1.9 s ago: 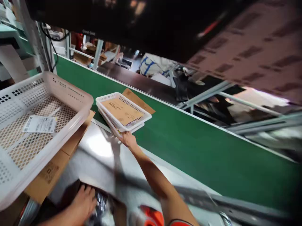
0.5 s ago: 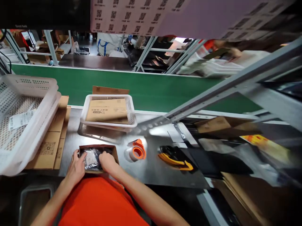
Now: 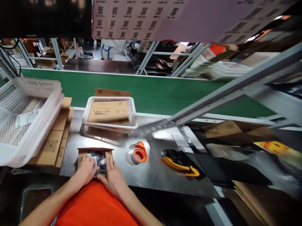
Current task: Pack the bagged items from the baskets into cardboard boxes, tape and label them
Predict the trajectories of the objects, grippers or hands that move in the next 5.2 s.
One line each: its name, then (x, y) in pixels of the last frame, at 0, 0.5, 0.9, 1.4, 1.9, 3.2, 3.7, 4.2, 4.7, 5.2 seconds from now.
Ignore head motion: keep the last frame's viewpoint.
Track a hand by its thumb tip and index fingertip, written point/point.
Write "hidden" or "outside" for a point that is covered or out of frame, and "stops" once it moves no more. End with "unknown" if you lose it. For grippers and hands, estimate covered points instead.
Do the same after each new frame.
plastic-bagged dark items: (98, 162) (97, 157) (90, 154) (90, 154) (88, 153) (96, 158) (93, 155) (91, 157) (90, 159) (92, 154)
left hand: (95, 164)/(93, 164) (100, 162)/(95, 162) (97, 160)/(94, 144) (90, 148)/(92, 149) unknown
right hand: (99, 175)/(105, 158) (103, 159)/(105, 158) (105, 158)/(112, 149) (93, 171)/(91, 155) (92, 170)/(92, 155) (110, 160)/(111, 160) (103, 161)/(103, 159) (104, 159)/(103, 154) (105, 158)/(103, 153) (102, 165)/(103, 162)

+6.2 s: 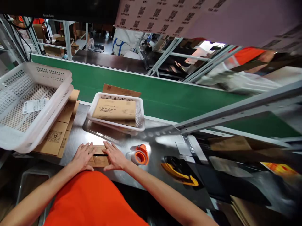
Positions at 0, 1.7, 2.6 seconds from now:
small cardboard box: (98, 157) (111, 166) (100, 160)
orange tape dispenser: (140, 155) (139, 161) (117, 171)
left hand: (94, 171)/(96, 149) (99, 173)/(109, 156) (108, 157)/(111, 167)
right hand: (104, 171)/(103, 150) (142, 167)/(142, 155) (126, 177)/(115, 165)

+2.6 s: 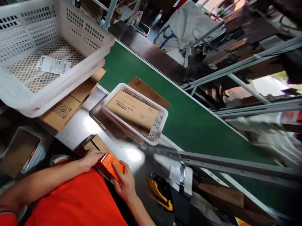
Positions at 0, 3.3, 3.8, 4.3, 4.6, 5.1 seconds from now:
small cardboard box: (97, 149) (99, 152) (105, 156) (106, 148) stops
orange tape dispenser: (111, 167) (118, 174) (136, 173) (126, 178) (110, 175) (104, 173)
left hand: (106, 151)/(106, 160) (102, 135)/(96, 141) (96, 165)/(111, 151) (115, 156)/(112, 149) (114, 156)/(108, 158) (111, 126)/(109, 128)
right hand: (116, 175)/(111, 161) (117, 179)/(112, 164) (138, 173)/(137, 164) (124, 183)/(134, 173) (106, 182)/(113, 169) (98, 177)/(109, 166)

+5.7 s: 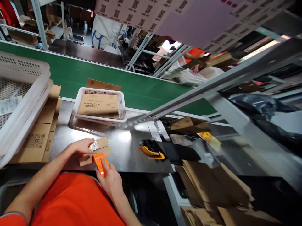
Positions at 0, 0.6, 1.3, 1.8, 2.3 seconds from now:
small cardboard box: (95, 152) (97, 148) (95, 146) (94, 148) (94, 140)
orange tape dispenser: (101, 164) (104, 167) (93, 149) (101, 167) (88, 149)
left hand: (91, 148)/(93, 138) (92, 164)/(95, 139) (86, 156)/(85, 139) (85, 160)/(81, 142) (80, 154)/(77, 139)
right hand: (100, 171)/(102, 159) (105, 177)/(105, 163) (93, 156)/(94, 145) (102, 173)/(101, 159) (89, 157)/(90, 148)

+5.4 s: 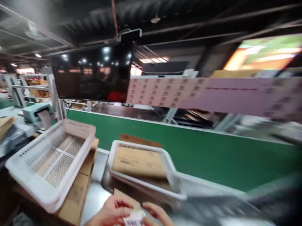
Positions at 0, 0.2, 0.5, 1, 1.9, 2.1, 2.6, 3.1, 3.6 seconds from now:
small cardboard box: (126, 202) (126, 202) (126, 202) (126, 202) (126, 202) (126, 202) (126, 202) (126, 202) (129, 224)
white shipping label: hidden outside outside outside outside outside outside outside (124, 219)

